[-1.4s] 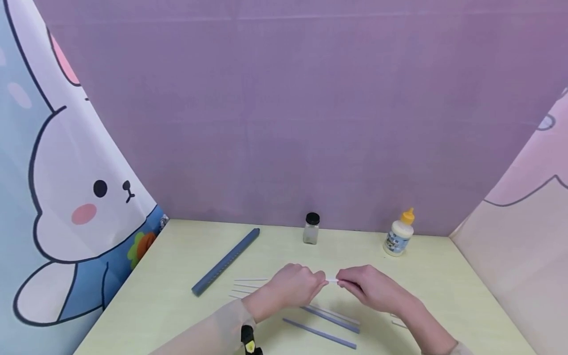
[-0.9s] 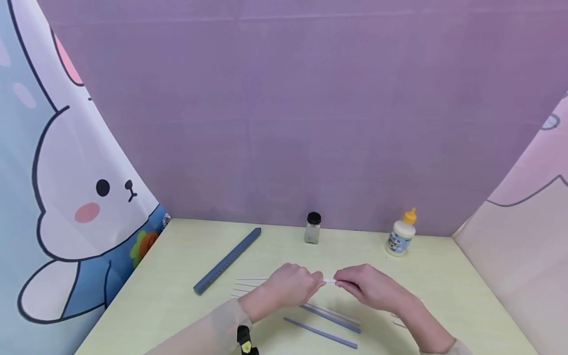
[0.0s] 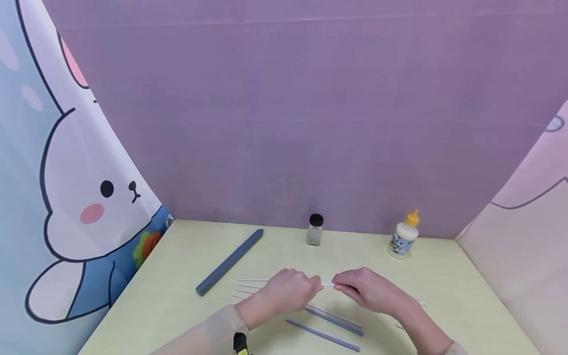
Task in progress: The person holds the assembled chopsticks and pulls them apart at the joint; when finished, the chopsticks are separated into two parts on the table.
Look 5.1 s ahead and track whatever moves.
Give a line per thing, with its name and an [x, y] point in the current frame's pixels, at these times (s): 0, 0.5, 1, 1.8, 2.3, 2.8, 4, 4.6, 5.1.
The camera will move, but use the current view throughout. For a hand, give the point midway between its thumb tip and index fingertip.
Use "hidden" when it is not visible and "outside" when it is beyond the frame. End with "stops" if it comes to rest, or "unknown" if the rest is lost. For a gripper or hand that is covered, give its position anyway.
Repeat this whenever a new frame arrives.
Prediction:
white chopstick tip half: [312, 284] [311, 284] [310, 280] [310, 282] [311, 284] [243, 273] [247, 310] stops
white chopstick handle half: [343, 286] [342, 285] [341, 282] [339, 284] [341, 286] [417, 268] [413, 331] [412, 339] [416, 340]
left hand: [312, 290] [311, 289] [310, 285] [310, 287] [310, 289] [246, 277] [251, 312] [248, 315] [273, 304]
right hand: [334, 291] [333, 289] [334, 288] [332, 290] [333, 291] [403, 275] [405, 331] [404, 341] [389, 313]

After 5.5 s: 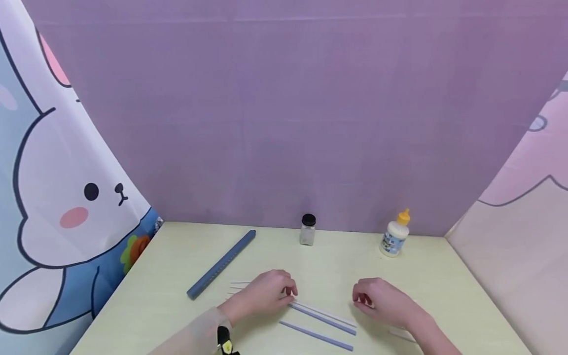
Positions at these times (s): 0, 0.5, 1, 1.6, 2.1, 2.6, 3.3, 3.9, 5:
white chopstick tip half: [305, 307] [305, 307] [303, 305] [295, 265] [295, 266] [256, 260] [238, 280] [241, 290] [246, 273]
white chopstick handle half: [339, 320] [338, 320] [339, 316] [327, 268] [328, 267] [382, 244] [405, 271] [410, 300] [402, 304]
left hand: [293, 299] [304, 305] [301, 305] [298, 272] [297, 274] [258, 267] [240, 283] [240, 293] [247, 274]
right hand: [355, 305] [337, 314] [334, 315] [320, 273] [321, 273] [366, 249] [395, 272] [401, 300] [392, 303]

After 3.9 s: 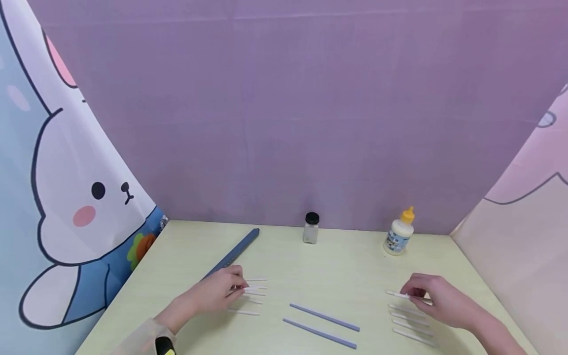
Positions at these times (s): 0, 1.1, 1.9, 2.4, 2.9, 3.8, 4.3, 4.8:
white chopstick tip half: [245, 288] [250, 271] stops
blue chopstick tip half: [307, 311] [307, 311] [307, 311] [308, 311] [305, 287] [283, 272] [253, 287] [242, 311]
blue chopstick handle half: [343, 322] [343, 322] [343, 322] [342, 321] [339, 289] [358, 272] [393, 290] [411, 323]
left hand: [244, 291] [251, 272] [299, 297] [310, 314] [309, 290] [285, 279] [258, 290] [250, 312]
right hand: [405, 299] [396, 302] [351, 301] [333, 320] [329, 292] [349, 277] [383, 292] [401, 323]

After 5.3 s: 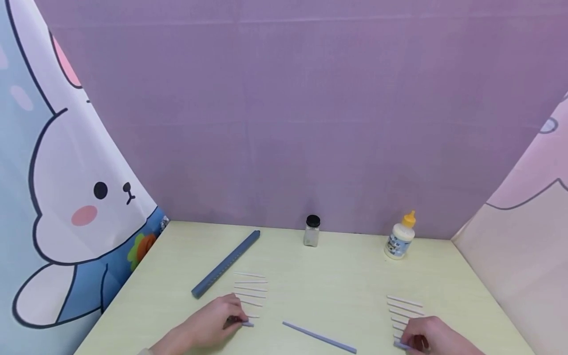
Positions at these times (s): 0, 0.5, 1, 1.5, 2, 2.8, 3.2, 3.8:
blue chopstick tip half: [301, 329] [301, 329] [301, 329] [300, 330] [299, 312] [291, 295] [269, 292] [241, 313]
blue chopstick handle half: [338, 344] [338, 344] [338, 344] [336, 343] [333, 316] [337, 299] [360, 297] [408, 318]
left hand: [245, 325] [250, 322] [293, 318] [305, 331] [302, 315] [295, 300] [272, 298] [248, 315]
right hand: [402, 349] [392, 340] [344, 324] [326, 343] [324, 317] [325, 304] [349, 297] [399, 319]

